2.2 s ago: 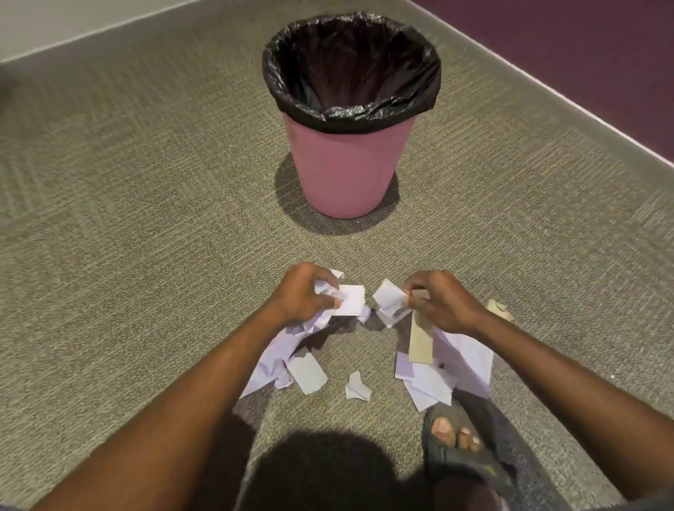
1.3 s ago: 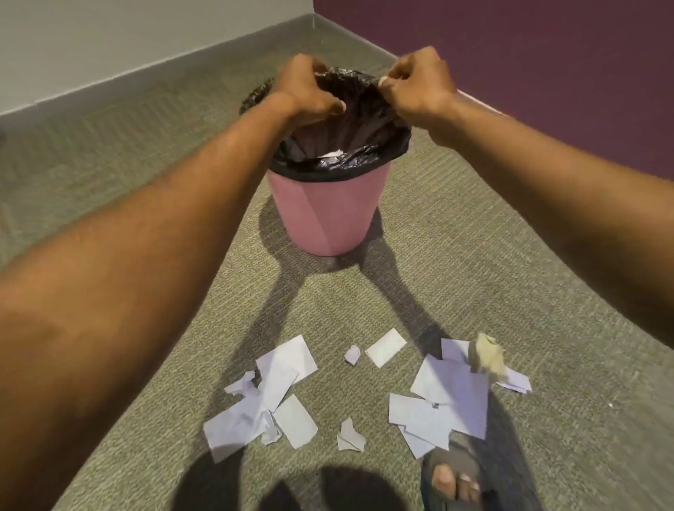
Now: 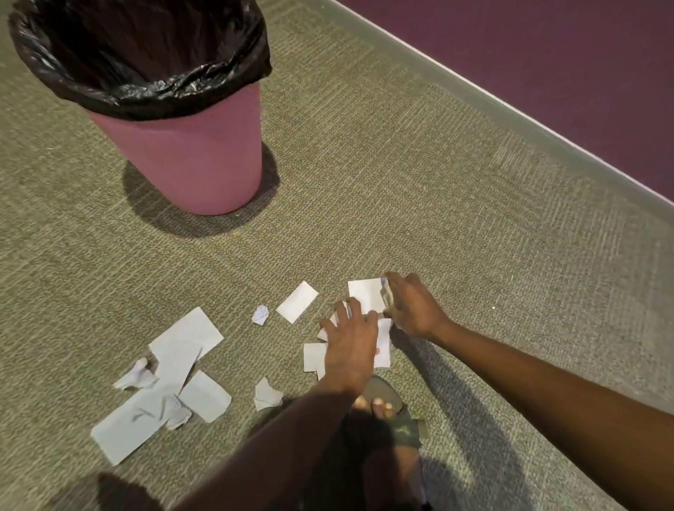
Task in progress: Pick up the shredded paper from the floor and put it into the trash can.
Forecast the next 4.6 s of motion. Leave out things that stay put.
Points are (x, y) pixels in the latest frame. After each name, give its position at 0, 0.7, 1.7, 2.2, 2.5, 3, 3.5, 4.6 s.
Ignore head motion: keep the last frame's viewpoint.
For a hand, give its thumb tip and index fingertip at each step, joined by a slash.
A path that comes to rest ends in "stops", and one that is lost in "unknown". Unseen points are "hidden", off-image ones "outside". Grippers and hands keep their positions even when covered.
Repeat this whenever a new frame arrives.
handful of white paper pieces: (353, 332) (327, 319) (304, 291) (255, 188) outside outside hidden hidden
crumpled tan and white scraps: (381, 293) (354, 294) (348, 293) (351, 294) (306, 229) outside hidden hidden
left hand: (369, 350)/(363, 316) (305, 322)/(323, 304) (287, 282)/(293, 279) (246, 179)/(251, 177) outside outside outside (327, 341)/(340, 327)
right hand: (387, 312)/(380, 282) (360, 308)/(352, 276) (361, 303)/(351, 278) (352, 297)/(362, 290) (324, 230)/(323, 218) outside outside (395, 321)/(400, 314)

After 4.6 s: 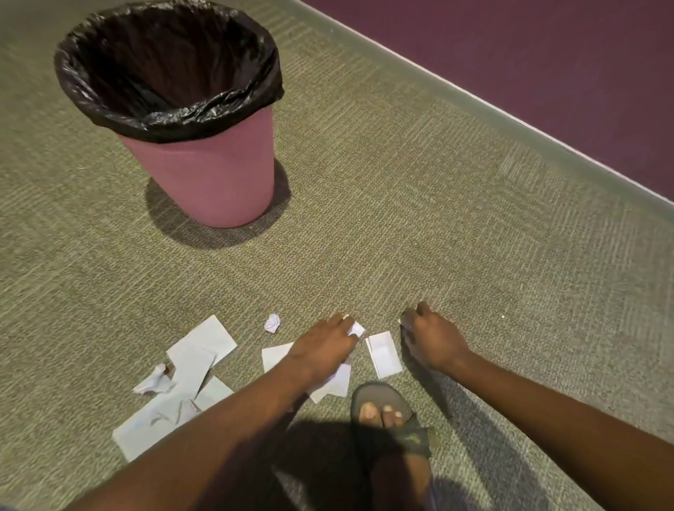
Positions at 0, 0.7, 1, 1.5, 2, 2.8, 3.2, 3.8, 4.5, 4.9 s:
handful of white paper scraps: (339, 363) (339, 344) (333, 340) (312, 313) (223, 162) hidden hidden hidden hidden hidden
folded white paper pieces: (383, 354) (381, 343) (377, 340) (357, 294) (307, 109) hidden hidden hidden hidden hidden
handful of white paper pieces: (200, 350) (200, 350) (200, 350) (200, 350) (200, 350) (200, 350) (200, 350) (208, 357) (215, 350) (123, 242)
handful of white paper scraps: (277, 357) (277, 357) (277, 357) (277, 357) (277, 357) (277, 357) (277, 357) (237, 367) (233, 340) (233, 212)
left hand: (337, 349)/(350, 336) (336, 369)/(344, 349) (324, 359)/(333, 347) (307, 312)/(313, 314) (241, 167)/(236, 152) (133, 43)/(127, 36) (166, 278)/(148, 269) (215, 396)/(209, 340) (218, 360)/(215, 347) (139, 255)/(132, 244)
right hand: (404, 330)/(409, 323) (377, 356)/(382, 316) (388, 346)/(374, 322) (358, 293)/(356, 271) (299, 116)/(314, 73) (189, 13)/(191, 7) (227, 323)/(229, 291) (244, 380)/(239, 335) (241, 334)/(229, 332) (223, 213)/(226, 201)

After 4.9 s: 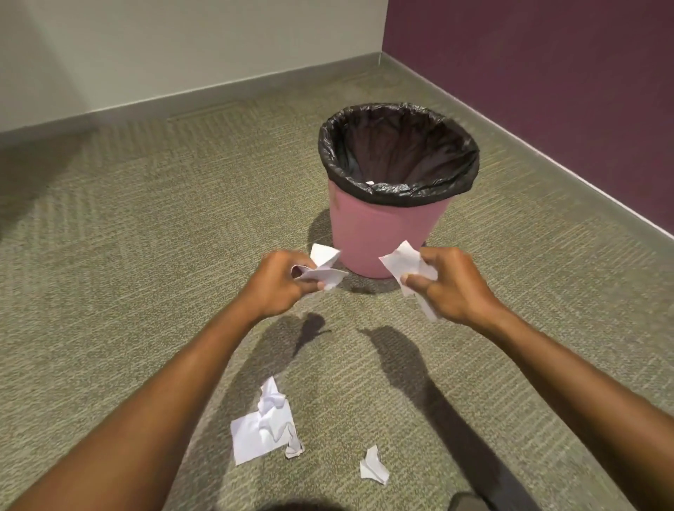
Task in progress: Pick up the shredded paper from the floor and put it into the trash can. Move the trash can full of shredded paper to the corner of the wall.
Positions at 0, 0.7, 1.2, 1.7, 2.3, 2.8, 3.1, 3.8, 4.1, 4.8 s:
handful of white paper pieces: (320, 269) (389, 125) hidden hidden hidden hidden hidden hidden hidden hidden
handful of white paper scraps: (412, 272) (406, 174) hidden hidden hidden hidden hidden hidden hidden hidden
crumpled white paper pieces: (265, 426) (265, 426) (265, 426) (276, 430) (272, 458) (313, 412) (345, 342) (391, 120) (396, 137) hidden
small torn white paper scrap: (373, 467) (373, 467) (373, 467) (370, 466) (360, 453) (363, 433) (379, 402) (431, 145) hidden hidden
left hand: (325, 282)/(322, 271) (404, 146)/(377, 117) (309, 192)/(304, 213) (272, 460)/(301, 387) (279, 441)/(280, 438) (299, 396)/(308, 399) (323, 335)/(341, 336) (388, 121)/(382, 120) (397, 147)/(394, 119) (315, 123)/(318, 136)
right hand: (404, 270)/(406, 260) (409, 125)/(412, 135) (390, 240)/(393, 249) (367, 493)/(339, 435) (367, 447)/(354, 445) (364, 440)/(351, 430) (377, 403)/(368, 392) (430, 143)/(430, 132) (426, 137)/(421, 118) (469, 142)/(473, 140)

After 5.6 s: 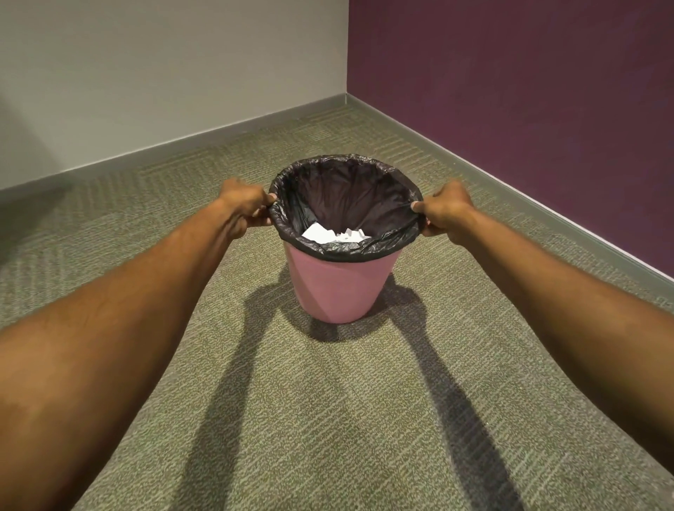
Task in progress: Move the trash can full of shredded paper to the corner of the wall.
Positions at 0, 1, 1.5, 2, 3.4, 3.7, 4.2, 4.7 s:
pink trash can with black liner: (344, 238) outside hidden outside outside outside (334, 57) (336, 82)
right hand: (414, 207)/(421, 207) outside unknown

